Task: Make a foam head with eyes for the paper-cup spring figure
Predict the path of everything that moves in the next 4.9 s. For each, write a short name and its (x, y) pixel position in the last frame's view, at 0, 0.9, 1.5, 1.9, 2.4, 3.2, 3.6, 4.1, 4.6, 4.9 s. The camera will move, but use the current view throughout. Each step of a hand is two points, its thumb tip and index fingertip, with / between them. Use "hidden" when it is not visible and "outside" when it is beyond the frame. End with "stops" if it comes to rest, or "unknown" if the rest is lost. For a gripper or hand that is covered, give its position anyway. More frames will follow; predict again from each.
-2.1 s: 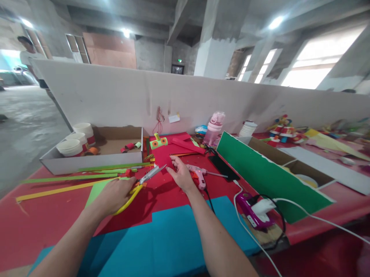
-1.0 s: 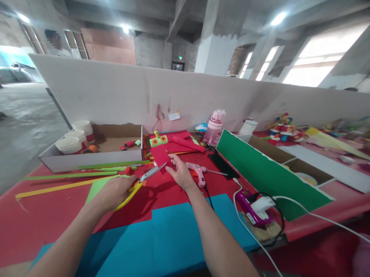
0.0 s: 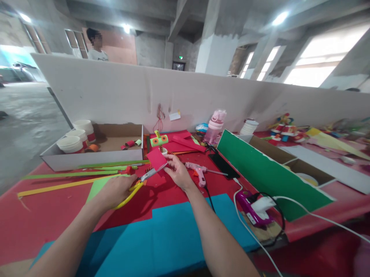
yellow-handled scissors: (140, 181) (129, 170) (133, 174) (139, 172) (144, 179) stops
small red foam piece: (157, 159) (149, 173) (156, 171) (173, 162) (170, 162) (169, 162) (169, 161) stops
left hand: (135, 185)/(136, 185) (144, 173)/(136, 173) (147, 175)/(140, 174) (132, 180)/(134, 173) (139, 183)/(137, 184) stops
right hand: (164, 168)/(163, 157) (160, 166)/(154, 165) (149, 172)/(151, 170) (168, 160)/(170, 159) (164, 161)/(166, 164) (162, 163)/(164, 166) (163, 163)/(165, 166) (164, 162)/(168, 167) (164, 162)/(169, 167) (166, 161)/(168, 164)

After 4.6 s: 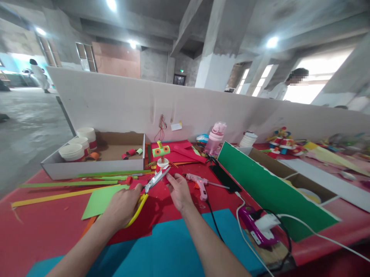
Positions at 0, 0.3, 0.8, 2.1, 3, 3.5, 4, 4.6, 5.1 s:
right hand: (167, 174)/(171, 179) (169, 173)/(170, 176) (169, 173)/(170, 176) (171, 172)/(171, 174) (172, 171)/(173, 173) (173, 171)/(176, 168) (172, 172)/(174, 171) stops

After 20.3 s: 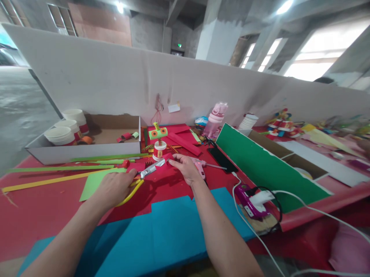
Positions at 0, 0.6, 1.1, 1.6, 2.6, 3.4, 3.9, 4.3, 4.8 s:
left hand: (133, 181)/(133, 178) (135, 181)/(134, 177) (134, 181)/(134, 177) (133, 181)/(134, 177) (133, 181)/(134, 177) (132, 182)/(133, 177) (137, 179)/(137, 177) (148, 179)/(143, 181) (147, 179)/(143, 180)

